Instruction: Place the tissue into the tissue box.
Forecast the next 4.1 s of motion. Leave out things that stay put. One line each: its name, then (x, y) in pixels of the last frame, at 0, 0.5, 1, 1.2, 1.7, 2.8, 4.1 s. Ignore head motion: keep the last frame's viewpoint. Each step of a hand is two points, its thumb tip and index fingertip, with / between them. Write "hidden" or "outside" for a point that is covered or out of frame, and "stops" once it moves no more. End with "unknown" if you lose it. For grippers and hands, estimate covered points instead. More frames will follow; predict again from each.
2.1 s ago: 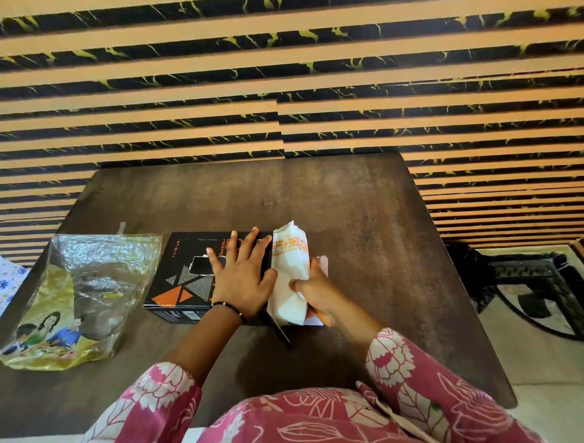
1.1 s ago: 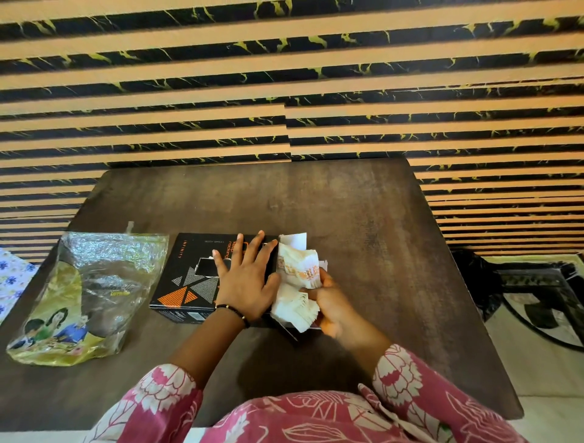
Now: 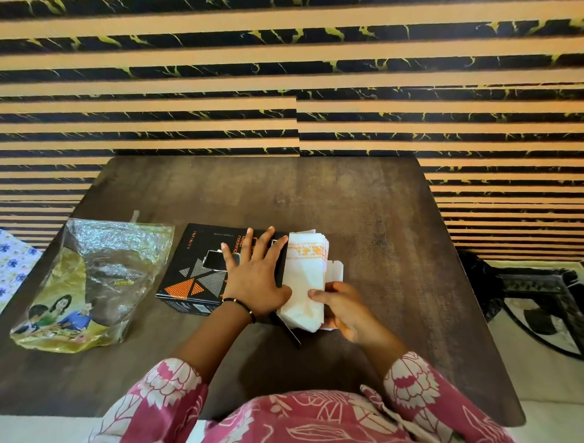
stack of white tissues with orange print: (305, 279) (308, 260) (311, 259) (305, 281) (303, 277) (294, 275) (225, 262)
left hand: (287, 283)/(285, 233) (261, 258)/(273, 230) (271, 262)/(271, 233) (277, 263)/(273, 233) (274, 262)/(271, 230) (273, 257)/(272, 232) (176, 234)/(197, 217)
right hand: (308, 295)/(312, 290) (286, 312)/(280, 303) (283, 308)/(275, 281) (305, 295)/(324, 260) (306, 291)/(312, 275) (298, 290)/(298, 277) (277, 295)/(269, 280)

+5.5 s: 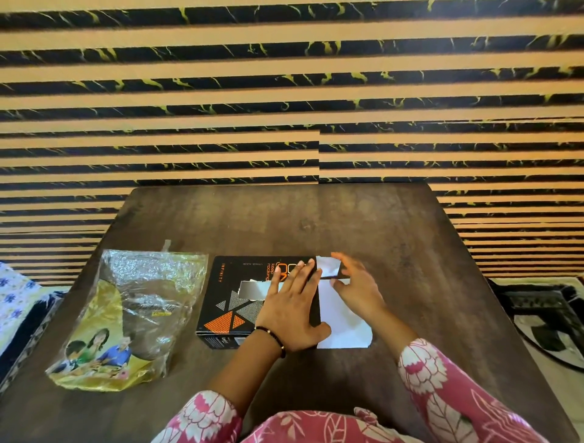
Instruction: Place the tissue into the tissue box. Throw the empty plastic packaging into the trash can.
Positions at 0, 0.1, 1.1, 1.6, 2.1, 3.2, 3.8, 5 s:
black and orange cardboard tissue box: (257, 300) (258, 300) (256, 300) (255, 301) (255, 300) (297, 225) (296, 196) (292, 188)
clear and yellow plastic packaging: (128, 318) (128, 318) (128, 318) (128, 318) (128, 318) (128, 318) (128, 318) (267, 281)
left hand: (326, 320)/(319, 264) (326, 320)/(320, 265) (332, 313)/(324, 265) (324, 300)/(315, 257) (319, 282)/(322, 258) (288, 205)/(277, 187) (286, 178)/(273, 162) (322, 290)/(315, 288)
right hand: (331, 278)/(332, 252) (338, 281)/(331, 268) (345, 301)/(341, 292) (323, 307)/(320, 281) (315, 309)/(315, 288) (315, 210)/(323, 189) (307, 180)/(315, 164) (346, 304)/(346, 289)

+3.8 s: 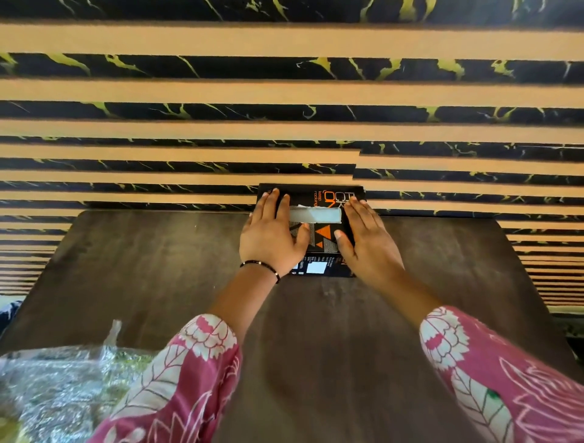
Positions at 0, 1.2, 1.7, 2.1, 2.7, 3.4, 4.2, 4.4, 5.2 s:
black and orange cardboard tissue box: (312, 228) (307, 216) (307, 216) (307, 216) (307, 216) (307, 216) (307, 216) (307, 216) hidden
clear and yellow plastic packaging: (62, 402) (268, 361) (299, 359) (302, 366) (355, 410) outside outside outside outside
left hand: (303, 223)/(284, 192) outside/(350, 441) outside/(250, 442) outside outside outside outside outside outside
right hand: (337, 229)/(348, 199) outside/(398, 432) outside outside outside outside outside outside outside

